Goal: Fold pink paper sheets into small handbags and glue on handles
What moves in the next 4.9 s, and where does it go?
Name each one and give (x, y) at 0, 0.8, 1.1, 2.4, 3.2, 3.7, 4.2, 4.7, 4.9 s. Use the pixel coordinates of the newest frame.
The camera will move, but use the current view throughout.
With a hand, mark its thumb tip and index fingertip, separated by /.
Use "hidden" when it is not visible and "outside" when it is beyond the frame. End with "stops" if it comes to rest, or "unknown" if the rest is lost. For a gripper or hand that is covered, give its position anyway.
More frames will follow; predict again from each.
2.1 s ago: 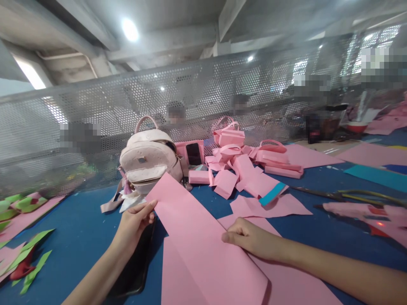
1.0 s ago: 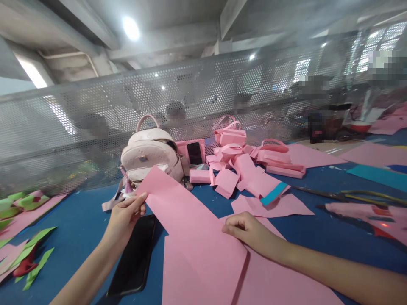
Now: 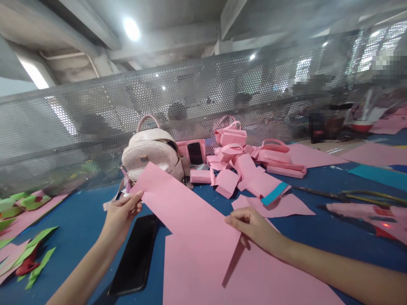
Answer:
folded pink paper sheet: (186, 219) (222, 249) (222, 247) (219, 250) (223, 256) (223, 257) (224, 258) (220, 254) (215, 249)
left hand: (147, 194)/(144, 197) (183, 215)/(176, 232) (198, 232)/(193, 255) (206, 251)/(199, 286) (213, 260)/(190, 286) (215, 264)/(189, 288) (216, 265)/(189, 288) (209, 255)/(191, 283) (202, 243)/(197, 277)
right hand: (222, 217)/(246, 228) (223, 228)/(245, 231) (223, 222)/(248, 226) (224, 225)/(246, 244) (226, 209)/(239, 228) (227, 202)/(238, 228) (230, 201)/(239, 228) (232, 201)/(239, 234) (221, 227)/(246, 254)

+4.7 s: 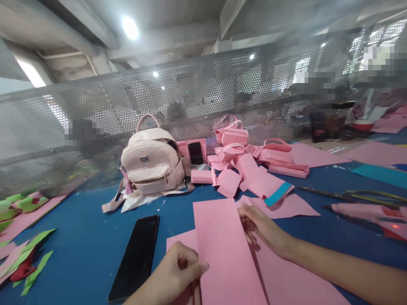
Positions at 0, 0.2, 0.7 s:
folded pink paper sheet: (225, 258) (220, 252) (216, 247)
left hand: (213, 260)/(195, 289) (206, 247)/(200, 282) (198, 236)/(194, 268)
right hand: (236, 203)/(243, 237) (226, 230)/(251, 258) (224, 245)/(257, 249)

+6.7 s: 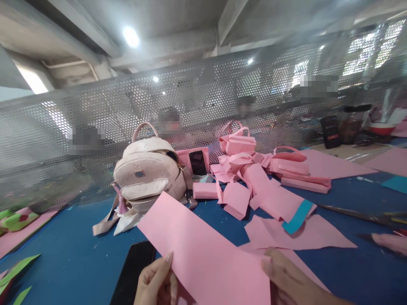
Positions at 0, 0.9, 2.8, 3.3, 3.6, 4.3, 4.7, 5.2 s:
folded pink paper sheet: (203, 258) (220, 271) (234, 282) (235, 291) outside outside outside outside
right hand: (251, 258)/(256, 291) (244, 283)/outside (247, 271)/(274, 297) (242, 261)/(256, 278) (242, 252)/(261, 271) (267, 241)/(275, 282) (278, 250)/(249, 238) (275, 264)/(242, 251)

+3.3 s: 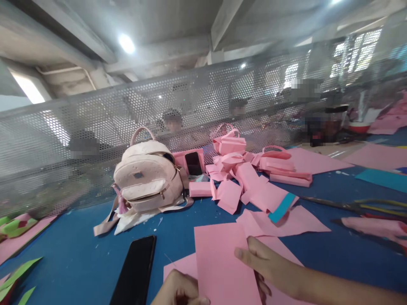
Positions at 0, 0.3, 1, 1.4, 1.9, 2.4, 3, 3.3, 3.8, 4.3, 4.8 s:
folded pink paper sheet: (225, 271) (228, 288) outside outside outside outside (235, 290) (236, 291) outside stops
right hand: (230, 244)/(244, 261) (229, 236)/(247, 253) (244, 220)/(254, 255) (250, 225)/(231, 221) (253, 241)/(227, 233) (254, 248)/(240, 252) (265, 249)/(253, 254) (261, 249)/(240, 242) outside outside outside

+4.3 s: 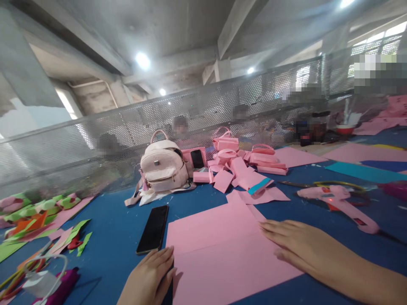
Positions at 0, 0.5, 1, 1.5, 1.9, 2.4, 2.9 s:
left hand: (176, 268)/(178, 257) (168, 266)/(166, 260) (187, 242)/(194, 211) (186, 245)/(195, 213) (180, 220)/(185, 215) (186, 241)/(191, 240) (187, 252)/(195, 256)
right hand: (273, 251)/(258, 235) (280, 241)/(265, 234) (245, 224)/(230, 207) (246, 212)/(230, 208) (240, 195)/(241, 200) unknown

